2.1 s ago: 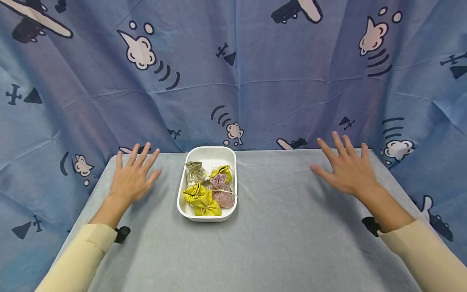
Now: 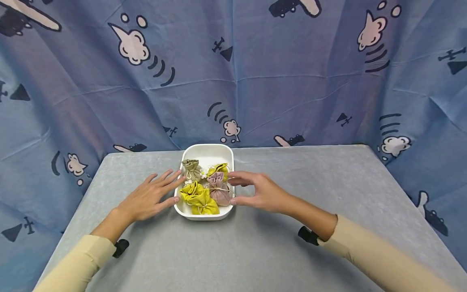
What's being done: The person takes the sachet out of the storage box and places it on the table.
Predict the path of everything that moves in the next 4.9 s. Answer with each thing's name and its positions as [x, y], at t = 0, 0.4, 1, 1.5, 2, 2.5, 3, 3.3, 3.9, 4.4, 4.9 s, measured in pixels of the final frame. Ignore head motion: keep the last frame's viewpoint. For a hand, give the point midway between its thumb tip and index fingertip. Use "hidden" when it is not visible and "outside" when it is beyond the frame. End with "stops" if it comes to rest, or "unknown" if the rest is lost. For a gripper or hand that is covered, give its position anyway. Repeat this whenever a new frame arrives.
yellow drawstring sachet: [204, 204] [204, 204] [204, 204] [200, 203] [199, 205] [198, 204] [200, 203] [206, 202] [227, 185] [259, 173] [274, 167]
right hand: [236, 188] [222, 194] [210, 198] [206, 195] [204, 195] [203, 192] [205, 189] [208, 185] [230, 169] [265, 156] [282, 153]

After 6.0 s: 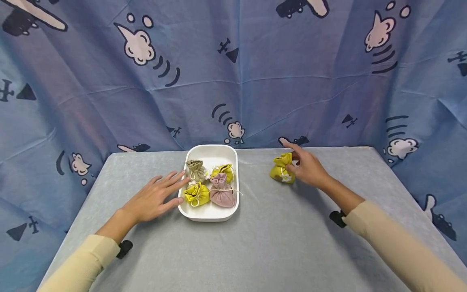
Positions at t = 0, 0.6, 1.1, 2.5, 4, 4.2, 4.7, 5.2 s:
yellow drawstring sachet: [282, 170] [290, 162] stops
pink drawstring sachet: [222, 191] [222, 191] [222, 191] [219, 193] [238, 171] [247, 166] [257, 163] [258, 165]
right hand: [291, 154] [260, 161] [236, 173] [222, 183] [242, 155] [251, 151] [261, 150] [265, 152]

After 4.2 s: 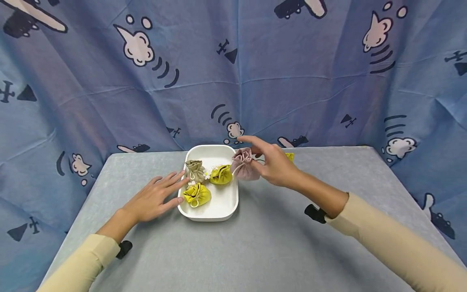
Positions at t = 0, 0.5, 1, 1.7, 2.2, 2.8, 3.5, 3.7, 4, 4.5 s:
pink drawstring sachet: [246, 165] [255, 163] [257, 165] [255, 167] [252, 175] stops
right hand: [250, 151] [260, 149] [264, 152] [260, 153] [244, 159] [216, 179] [202, 189] [200, 191] [196, 193] [199, 201]

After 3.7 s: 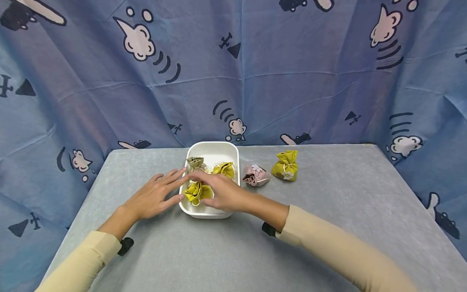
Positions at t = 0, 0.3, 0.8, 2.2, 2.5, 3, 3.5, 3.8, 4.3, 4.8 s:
yellow drawstring sachet: [198, 192] [196, 194] [194, 200] [213, 186] [222, 181] [239, 178] [256, 183] [260, 187] [262, 195] [262, 201]
right hand: [201, 188] [198, 191] [201, 199] [213, 179] [222, 173] [243, 168] [258, 173] [262, 176] [267, 185] [266, 191]

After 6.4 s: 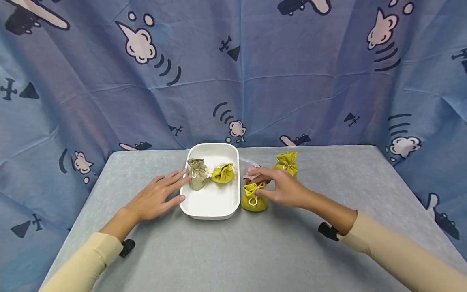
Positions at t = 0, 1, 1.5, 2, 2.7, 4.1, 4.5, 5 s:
yellow drawstring sachet: [255, 198] [254, 208] stops
yellow drawstring sachet: [223, 174] [223, 174] [223, 174] [223, 174] [221, 173] [224, 171] [227, 164] [248, 162]
right hand: [258, 184] [238, 167] [232, 166] [230, 169] [227, 168] [227, 161] [232, 154] [252, 150]

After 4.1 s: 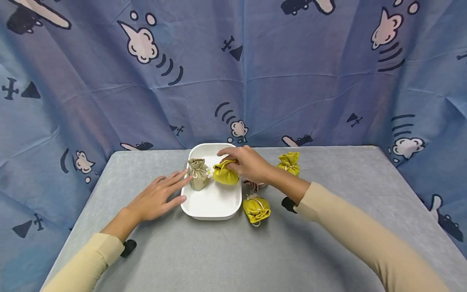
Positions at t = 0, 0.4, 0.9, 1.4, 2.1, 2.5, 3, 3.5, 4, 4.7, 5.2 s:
yellow drawstring sachet: [226, 172] [230, 165] [250, 163] [270, 168] [286, 179] [287, 185] [286, 185] [283, 189] [283, 189] [283, 189] hidden
right hand: [229, 162] [234, 155] [255, 151] [276, 157] [292, 169] [292, 175] [291, 173] [277, 167] [253, 161] [226, 157] [215, 159]

